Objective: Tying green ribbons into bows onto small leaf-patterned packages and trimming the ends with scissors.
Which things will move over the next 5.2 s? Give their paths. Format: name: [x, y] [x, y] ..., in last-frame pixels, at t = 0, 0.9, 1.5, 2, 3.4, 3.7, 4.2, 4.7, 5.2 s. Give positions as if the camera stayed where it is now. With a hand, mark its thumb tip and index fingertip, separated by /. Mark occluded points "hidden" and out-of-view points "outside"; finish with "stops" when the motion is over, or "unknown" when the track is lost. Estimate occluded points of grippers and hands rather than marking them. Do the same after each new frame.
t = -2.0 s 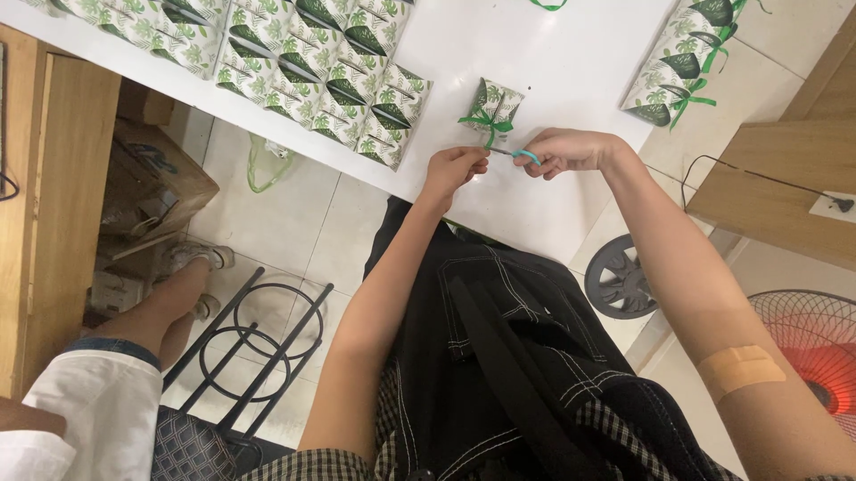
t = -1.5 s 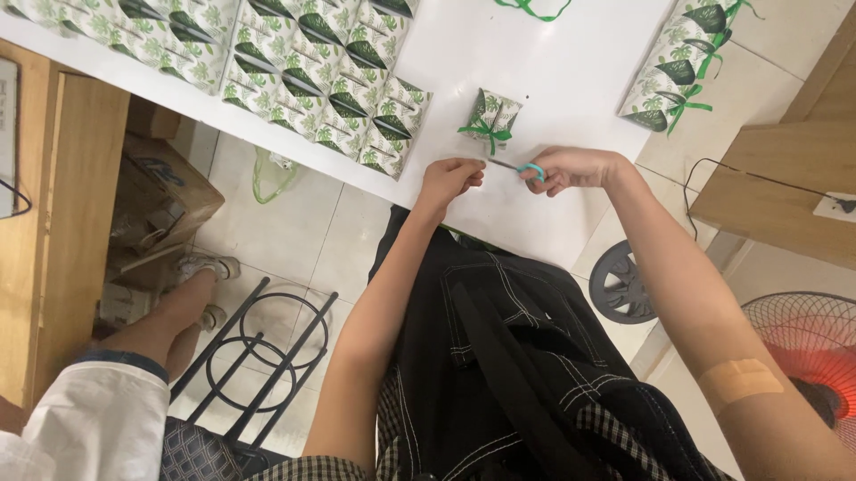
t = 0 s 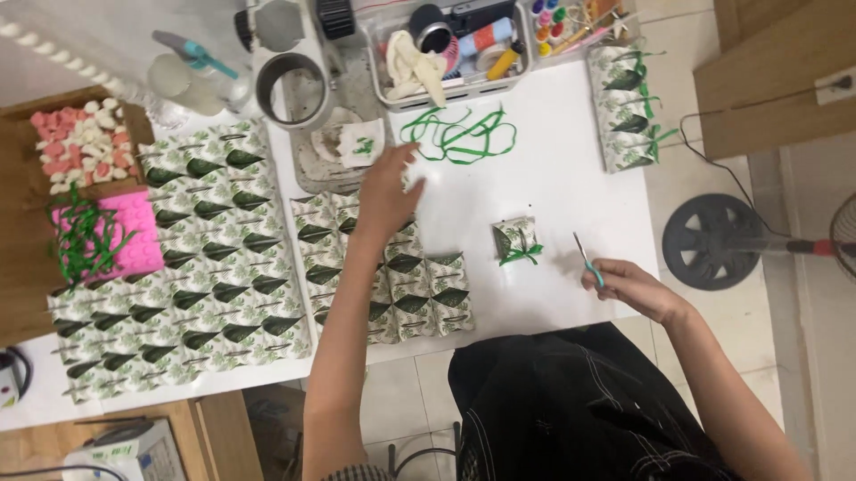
small teal-handled scissors: [590, 266] [630, 248] [625, 191] [615, 189] [507, 142] [520, 102] [520, 90] [516, 103] [516, 103]
small leaf-patterned package: [515, 239] [569, 223] [589, 203] [574, 203] [609, 174] stops
left hand: [423, 184]/[418, 144] [572, 240]/[563, 201] [617, 219]/[578, 179] [612, 224]/[577, 185] [524, 309]/[490, 286] [497, 315]/[470, 299] [492, 311]/[472, 298] [497, 303]/[477, 287] [507, 190]/[478, 145]
right hand: [590, 275]/[586, 284] [653, 256]/[641, 251] [661, 200]/[650, 198] [652, 198]/[638, 196] [524, 164]/[534, 155] [526, 118]/[539, 110] [528, 108]/[542, 101] [502, 118]/[505, 100] [562, 102]/[560, 101]

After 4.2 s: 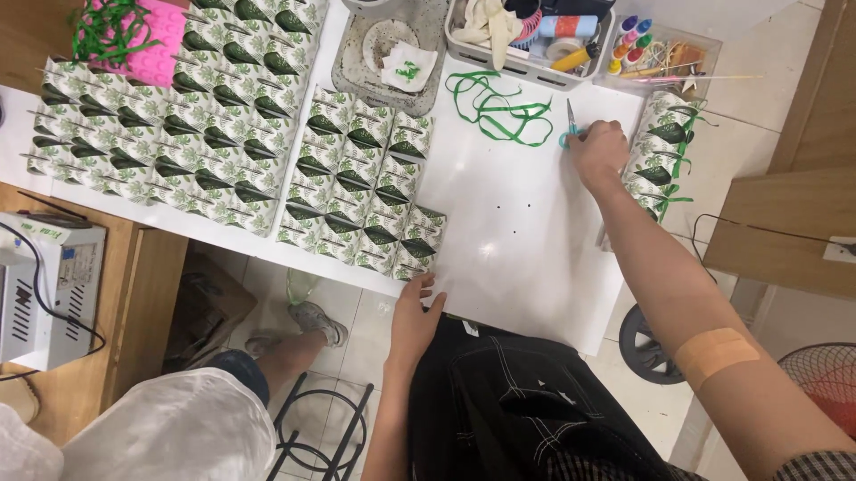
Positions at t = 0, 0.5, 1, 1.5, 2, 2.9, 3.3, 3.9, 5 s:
small teal-handled scissors: [571, 127] [562, 137] [562, 137] [562, 137] [562, 137] [562, 137] [557, 124] [562, 149] [487, 277]
green ribbon: hidden hidden [536, 124] [683, 113] [596, 236] [483, 246] [483, 246] [477, 248] [486, 250]
left hand: [443, 295]/[432, 276] [451, 288]/[441, 266] [502, 168]/[495, 112] [608, 224]/[616, 232] [482, 330]/[490, 340] [398, 343]/[397, 333] [381, 365]/[384, 352] [445, 290]/[441, 274] [470, 265]/[468, 262]
right hand: [568, 139]/[584, 139] [541, 136]/[551, 121] [588, 115]/[588, 114] unknown

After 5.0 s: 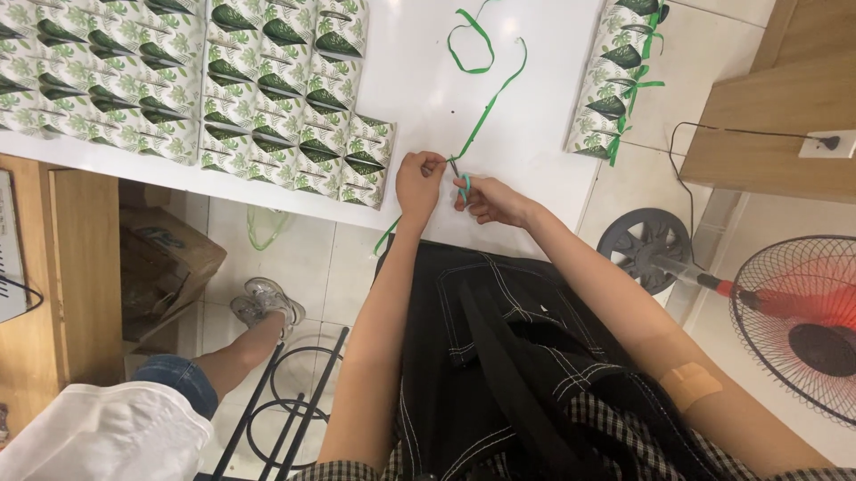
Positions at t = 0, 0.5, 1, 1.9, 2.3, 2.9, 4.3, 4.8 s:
small teal-handled scissors: [461, 180] [460, 179] [461, 180] [519, 172] [532, 171] [534, 168] [530, 70] [537, 64]
green ribbon: [457, 156] [458, 156] [458, 156] [488, 133] [496, 136] [474, 142] [443, 27] [438, 81]
left hand: [443, 164]/[441, 161] [444, 166]/[443, 162] [444, 165]/[442, 162] [487, 117]/[516, 131] [505, 127]/[510, 146] [509, 131]/[514, 135] [460, 26]/[468, 22] [412, 12]/outside
right hand: [455, 179]/[463, 203] [454, 177]/[463, 198] [454, 181]/[463, 196] [524, 184]/[524, 204] [556, 183]/[542, 212] [553, 177]/[545, 206] [521, 83]/[541, 85] [536, 71]/[553, 69]

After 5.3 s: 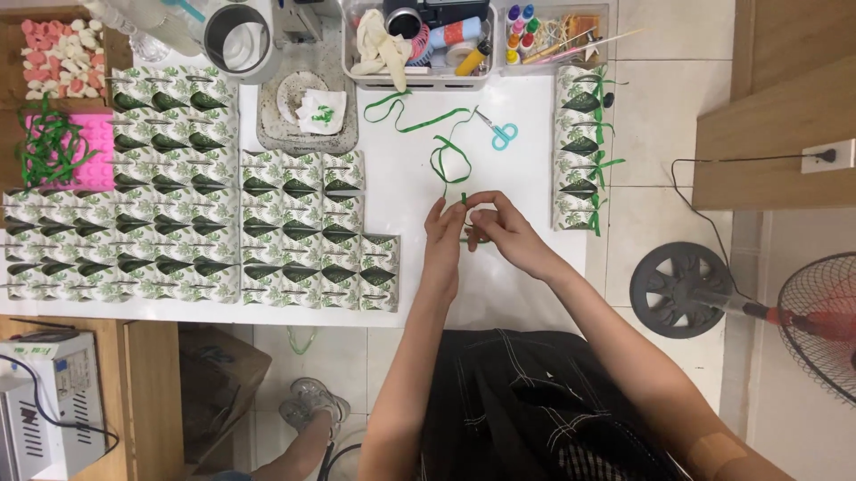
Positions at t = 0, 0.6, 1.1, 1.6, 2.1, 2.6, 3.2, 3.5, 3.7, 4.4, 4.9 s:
small leaf-patterned package: [380, 254] [380, 254] [385, 275] [406, 282] [499, 274] [498, 271] [499, 266] [499, 264] [499, 264] [502, 219] [505, 226]
green ribbon: [464, 214] [558, 263] [528, 240] [530, 266] [510, 260] [513, 255] [504, 259] [509, 266] [511, 276] [497, 233] [508, 230]
green ribbon: [443, 180] [445, 201] [456, 121] stops
left hand: [454, 208]/[466, 202] [443, 177]/[440, 176] [379, 249]/[387, 234] [392, 263]/[397, 260] [471, 269]/[485, 252] [477, 274]/[478, 252] [486, 266]/[480, 260] [468, 280]/[462, 280] [473, 295]/[467, 295] [498, 267]/[497, 256] [510, 272]/[505, 272]
right hand: [476, 213]/[466, 208] [558, 250]/[551, 242] [536, 241]/[524, 234] [525, 257]/[516, 255] [518, 261]/[518, 259] [520, 256]/[522, 254] [501, 260]/[501, 255] [533, 273]/[529, 265] [536, 280]/[537, 275] [507, 237]/[503, 236] [525, 237]/[519, 228]

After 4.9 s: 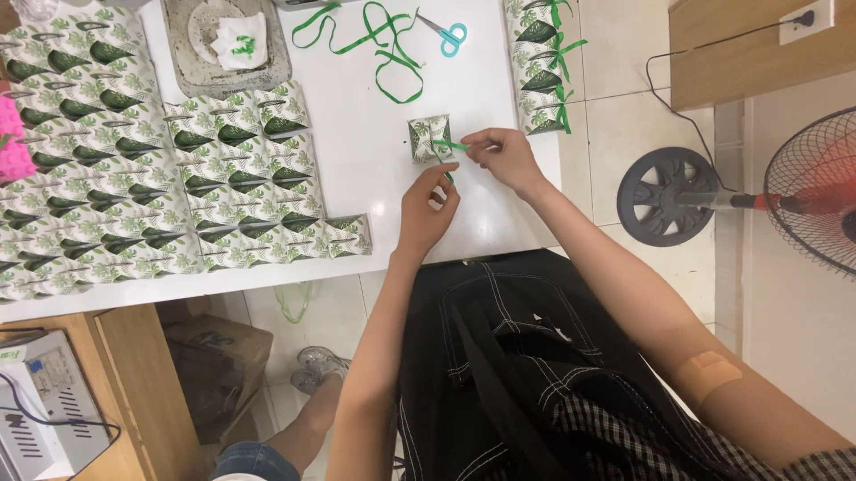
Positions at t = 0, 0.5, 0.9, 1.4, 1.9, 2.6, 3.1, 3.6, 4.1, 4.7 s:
green ribbon: [448, 146] [449, 162] [450, 171] [443, 165] [443, 168] [441, 158] [439, 161] [446, 167] [441, 160] [439, 161]
left hand: [454, 189]/[448, 190] [455, 189]/[456, 171] [454, 182]/[457, 170] [453, 183]/[453, 171] [445, 181]/[445, 173] [439, 178]/[434, 164] [434, 181]/[436, 168] [433, 180]/[432, 167] [406, 171]/[405, 164] [399, 164]/[398, 163]
right hand: [470, 151]/[464, 143] [461, 178]/[467, 160] [464, 179]/[466, 161] [461, 165]/[460, 166] [456, 163]/[455, 171] [452, 169]/[451, 159] [448, 165]/[437, 156] [460, 172]/[458, 164] [475, 164]/[476, 159] [480, 164]/[482, 161]

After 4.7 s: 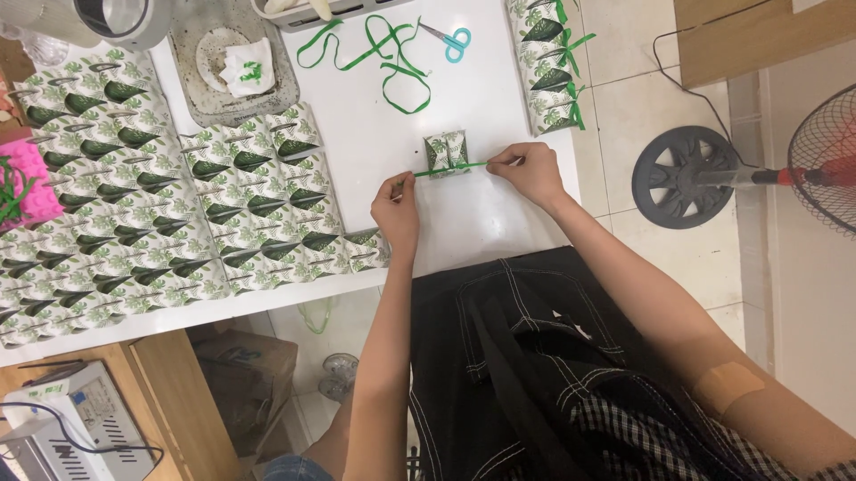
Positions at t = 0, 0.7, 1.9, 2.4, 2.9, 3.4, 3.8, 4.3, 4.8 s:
small leaf-patterned package: [447, 152] [449, 149] [449, 143] [452, 131] stops
green ribbon: [449, 168] [461, 165] [463, 158] [460, 153] stops
left hand: [410, 175]/[409, 174] [457, 176]/[458, 152] [453, 178]/[431, 154] [457, 164]/[448, 152] [449, 157]/[444, 149] [440, 158]/[441, 154] [438, 155]/[438, 155] [439, 157]/[435, 155] [449, 166]/[449, 165]
right hand: [491, 169]/[492, 164] [470, 173]/[471, 155] [465, 166]/[470, 144] [467, 156]/[466, 148] [468, 153]/[467, 146] [467, 147]/[469, 142] [468, 141]/[475, 141] [471, 143]/[476, 142] [482, 154]/[478, 157]

